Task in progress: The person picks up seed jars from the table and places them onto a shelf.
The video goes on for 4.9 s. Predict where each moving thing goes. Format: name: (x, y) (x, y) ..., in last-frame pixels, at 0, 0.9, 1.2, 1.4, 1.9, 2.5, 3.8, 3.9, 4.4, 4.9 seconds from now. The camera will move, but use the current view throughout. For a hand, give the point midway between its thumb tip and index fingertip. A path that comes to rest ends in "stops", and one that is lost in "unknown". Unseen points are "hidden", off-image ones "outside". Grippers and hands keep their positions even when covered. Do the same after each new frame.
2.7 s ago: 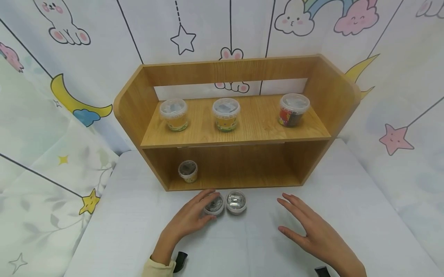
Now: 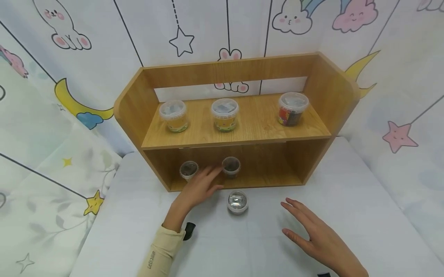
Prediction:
small seed jar with clear lid: (237, 203) (237, 203) (237, 203) (237, 203) (237, 203) (237, 203) (243, 195) (248, 193) (270, 169) (275, 164)
left hand: (224, 178) (192, 214) (186, 221) (187, 222) stops
right hand: (284, 218) (280, 218) (281, 218) (280, 217) (275, 215) (246, 206) (238, 201) (242, 196) (265, 169) (270, 163)

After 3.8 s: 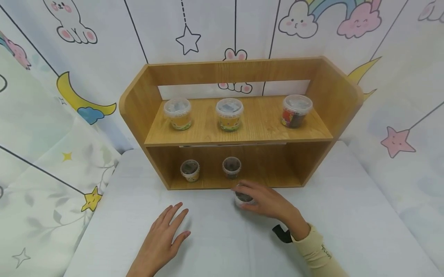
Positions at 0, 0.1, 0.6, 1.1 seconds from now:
small seed jar with clear lid: (244, 195) (249, 193) (271, 170) (275, 165)
right hand: (239, 201) (243, 196) (266, 170) (271, 165)

